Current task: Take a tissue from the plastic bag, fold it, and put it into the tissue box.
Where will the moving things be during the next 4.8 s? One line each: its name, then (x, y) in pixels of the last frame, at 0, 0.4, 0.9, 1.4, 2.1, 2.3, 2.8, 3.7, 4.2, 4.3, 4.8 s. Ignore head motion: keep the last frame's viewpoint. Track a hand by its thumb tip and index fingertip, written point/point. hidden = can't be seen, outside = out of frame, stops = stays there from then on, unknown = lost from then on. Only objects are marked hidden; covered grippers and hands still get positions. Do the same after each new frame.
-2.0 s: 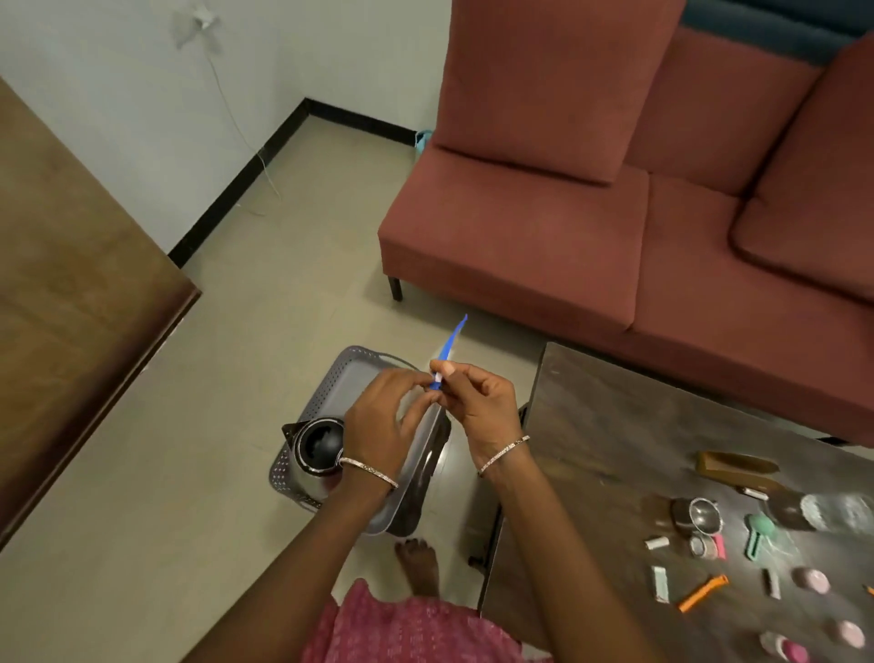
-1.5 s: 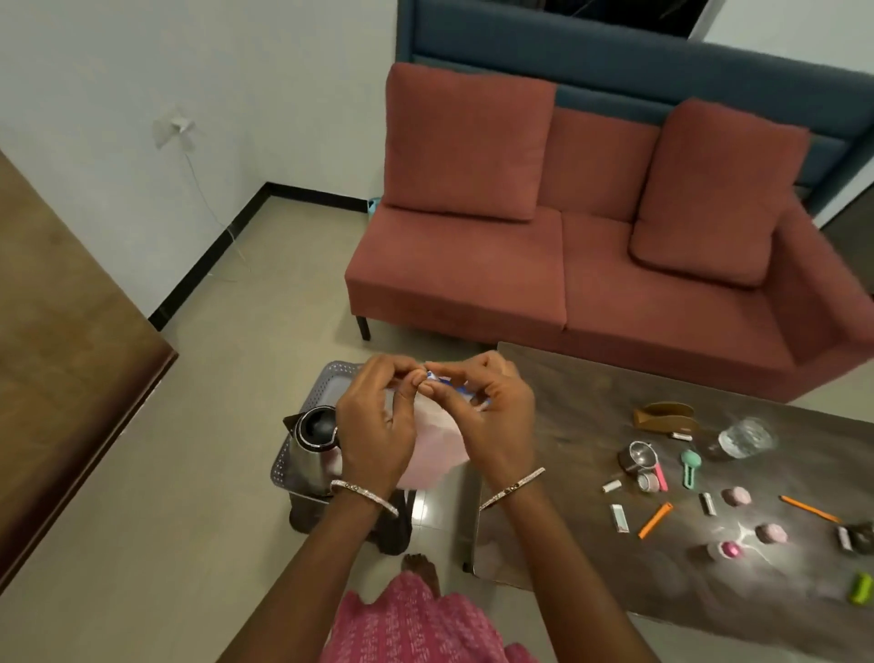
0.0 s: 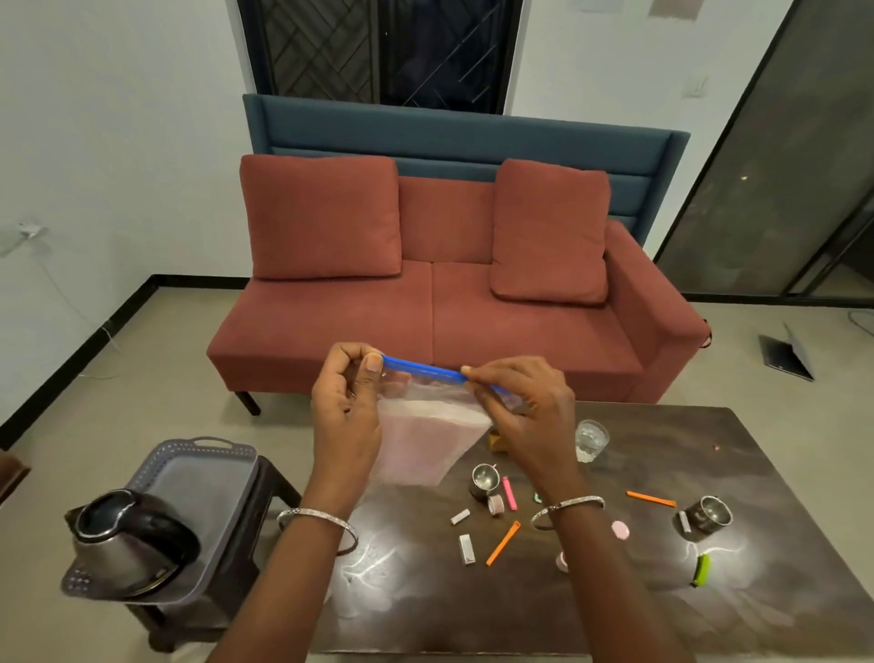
clear zip bag with blue seal: (427, 424) (448, 441) (502, 431) (486, 403) (484, 386) (486, 379) (499, 393) (455, 464) (441, 488) (439, 488) (402, 520)
white paper tissue: hidden hidden hidden hidden hidden hidden hidden (472, 368) (444, 378) (442, 389) (467, 425)
left hand: (374, 353)/(384, 363) (432, 358)/(428, 359) (491, 362)/(496, 372) (465, 338)/(467, 337) (478, 330)/(480, 329) (487, 329)/(490, 329) (488, 345)/(484, 351) (441, 408)/(438, 414) (421, 410)/(415, 418) (418, 414)/(412, 420) (389, 455)/(383, 460)
right hand: (472, 380)/(470, 367) (494, 400)/(492, 399) (499, 383)/(506, 385) (537, 359)/(538, 347) (507, 348)/(509, 355) (518, 348)/(515, 355) (513, 341)/(515, 346) (503, 348)/(499, 351) (429, 399)/(447, 376) (438, 410)/(449, 386) (486, 416)/(488, 409)

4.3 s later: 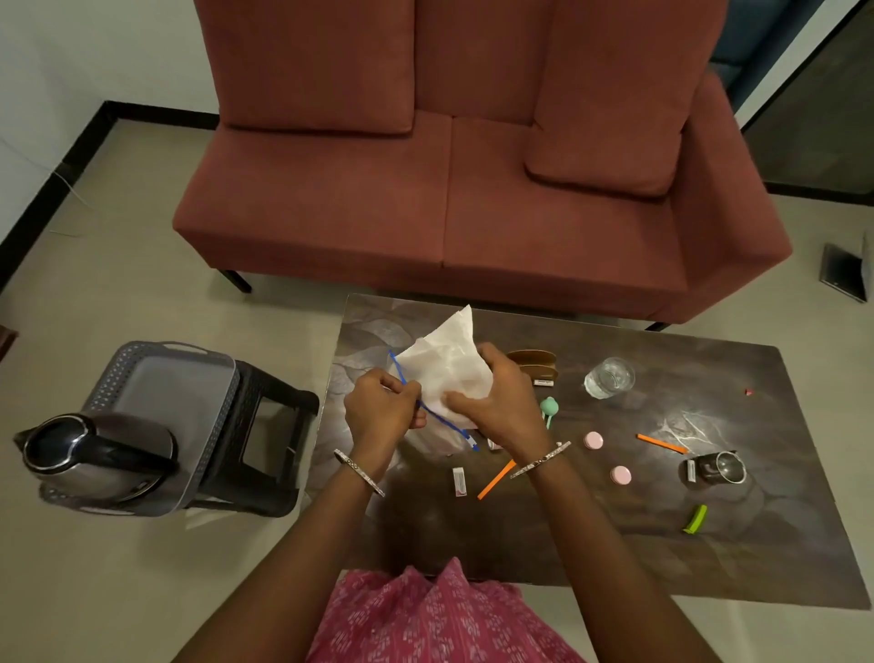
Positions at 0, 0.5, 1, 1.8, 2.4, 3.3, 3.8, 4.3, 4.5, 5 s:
clear zip bag with blue seal: (434, 431) (392, 452) (420, 459) (426, 439) stops
white paper tissue: (447, 362) (474, 396) (489, 388) (485, 393) (530, 364) (659, 391) (651, 412) (652, 399) (639, 390) (640, 391)
left hand: (412, 384)/(404, 390) (374, 418)/(366, 425) (408, 428)/(407, 432) (446, 363)/(449, 373) (472, 335)/(480, 328) (628, 360)/(620, 350) (634, 389)/(615, 377) (635, 377)/(620, 364) (617, 363)/(601, 355) (596, 346)/(586, 361)
right hand: (438, 395)/(456, 356) (500, 388)/(504, 378) (513, 392)/(510, 379) (520, 389)/(516, 381) (605, 361)/(582, 358) (721, 393)/(677, 381) (701, 402)/(669, 396) (708, 370)/(673, 375) (716, 339)/(646, 361) (667, 366)/(647, 363)

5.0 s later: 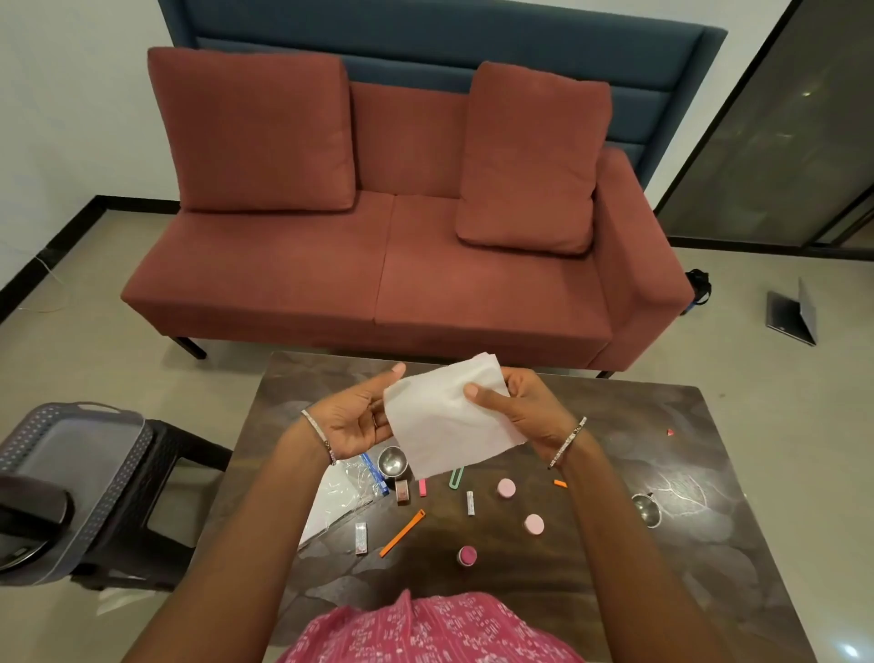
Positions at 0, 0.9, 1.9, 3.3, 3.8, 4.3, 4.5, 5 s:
white paper tissue: (451, 414) (445, 392) (451, 376) (445, 404) (432, 391) (419, 389) stops
left hand: (407, 372)/(414, 390) (407, 385)/(411, 375) (397, 362)/(419, 359) (384, 358)/(418, 360) (374, 352)/(405, 351) (368, 350)/(401, 348) (370, 351)/(403, 350) (367, 347)/(396, 346)
right hand: (468, 388)/(462, 387) (466, 371)/(473, 386) (482, 340)/(480, 337) (492, 341)/(491, 352) (464, 355)/(471, 355) (445, 369)/(457, 360) (434, 382)/(447, 375) (435, 374)/(450, 371)

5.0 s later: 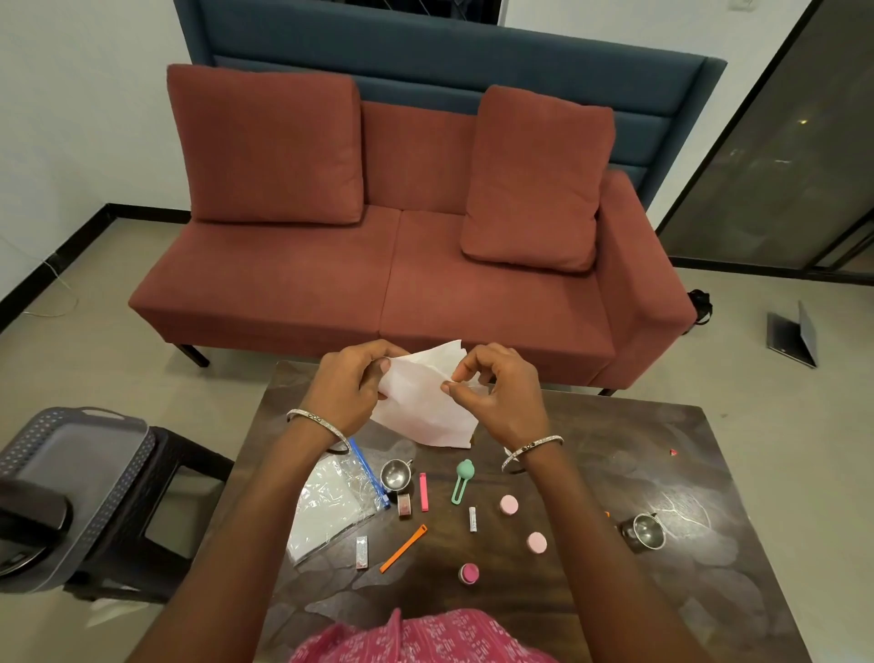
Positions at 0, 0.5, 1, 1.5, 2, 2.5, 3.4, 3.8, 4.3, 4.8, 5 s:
white paper tissue: (426, 396) (430, 395) (424, 391) (435, 406) (433, 408) (424, 414) (432, 381) (427, 366) (423, 365) (428, 389) (426, 396)
left hand: (379, 360)/(408, 359) (387, 360)/(413, 358) (384, 360)/(412, 357) (380, 366)/(412, 365) (375, 366)/(411, 362) (374, 368)/(418, 371) (410, 375)/(406, 356) (406, 364)/(399, 346) (400, 358)/(396, 344) (409, 372)/(405, 354) (412, 374)/(408, 350)
right hand: (445, 388)/(460, 385) (434, 390)/(450, 376) (431, 406)/(440, 386) (447, 377)/(459, 377) (464, 378)/(438, 379) (433, 401)/(439, 397) (432, 396)/(431, 373) (417, 401)/(438, 381) (426, 392)/(429, 387) (456, 346)/(459, 351) (462, 341)/(460, 347)

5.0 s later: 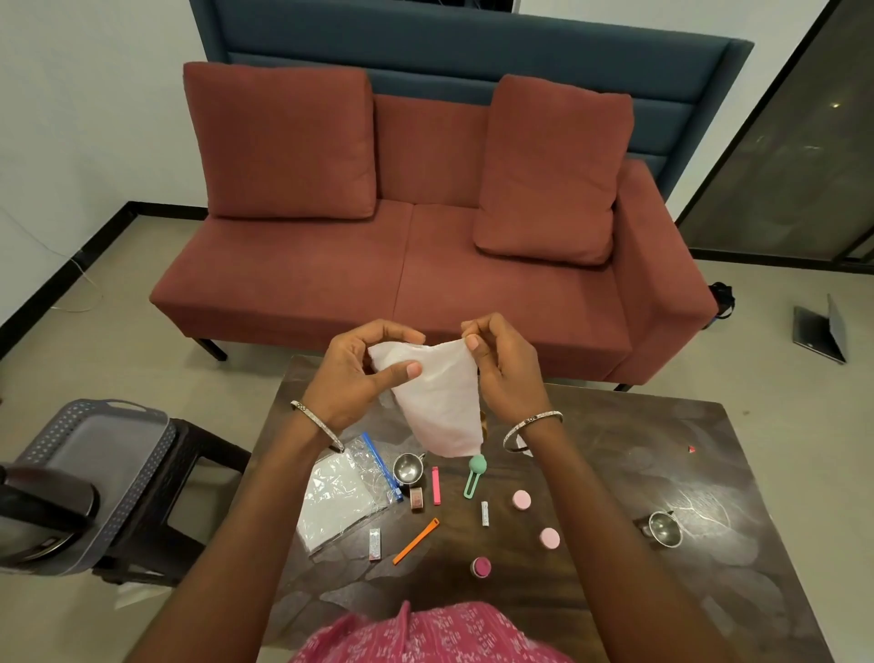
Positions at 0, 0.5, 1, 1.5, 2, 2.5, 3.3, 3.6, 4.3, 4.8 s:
white paper tissue: (437, 391) (421, 401) (403, 405) (424, 410) (449, 399) (455, 404) (458, 418) stops
left hand: (422, 369)/(418, 344) (402, 364)/(399, 349) (381, 372)/(379, 366) (384, 383)/(391, 378) (411, 388)/(411, 374) (416, 396)/(414, 394) (429, 405)/(429, 415) (424, 412)/(427, 416) (412, 408)/(413, 419) (409, 421)/(412, 419)
right hand: (473, 336)/(471, 341) (465, 346)/(465, 338) (435, 405)/(431, 413) (462, 409)/(478, 394) (486, 401)/(488, 390) (493, 404)/(494, 397) (488, 414)/(489, 419) (488, 425)/(488, 425) (492, 418)/(487, 430) (495, 422)/(486, 436)

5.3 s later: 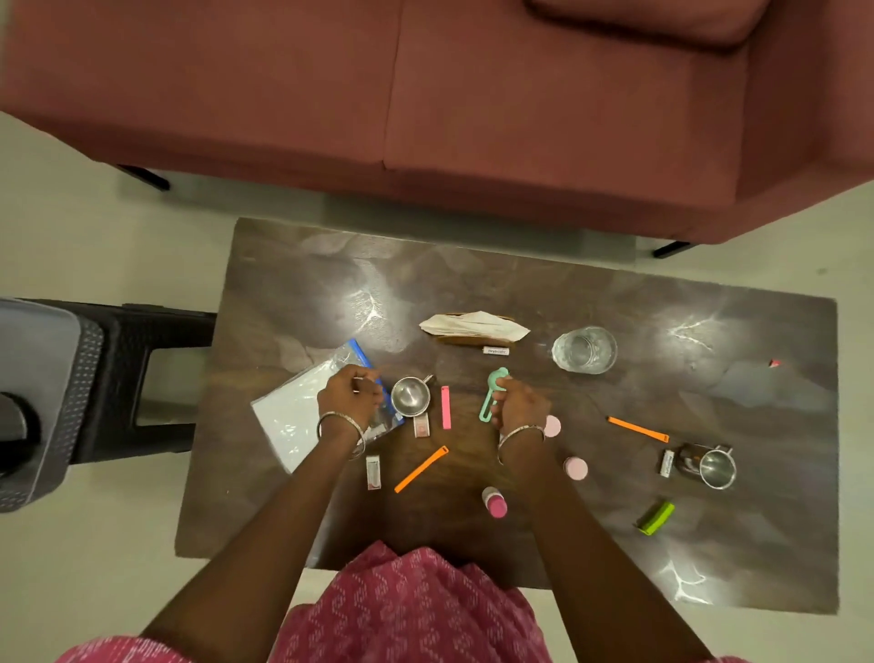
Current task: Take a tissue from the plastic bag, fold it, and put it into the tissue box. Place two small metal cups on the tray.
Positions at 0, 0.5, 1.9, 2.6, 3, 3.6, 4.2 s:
small metal cup: (411, 396) (411, 396) (593, 434) (547, 462) (401, 558) outside outside
small metal cup: (709, 465) (709, 465) (713, 467) (652, 481) (494, 545) (210, 642) (29, 549)
left hand: (364, 384)/(377, 380) (393, 436)/(379, 411) (613, 468)/(591, 422) (566, 497)/(539, 454) (426, 594)/(391, 548) outside outside
right hand: (500, 386)/(497, 386) (468, 453)/(461, 468) (707, 491)/(740, 466) (644, 504)/(675, 472) (473, 600)/(503, 543) outside outside

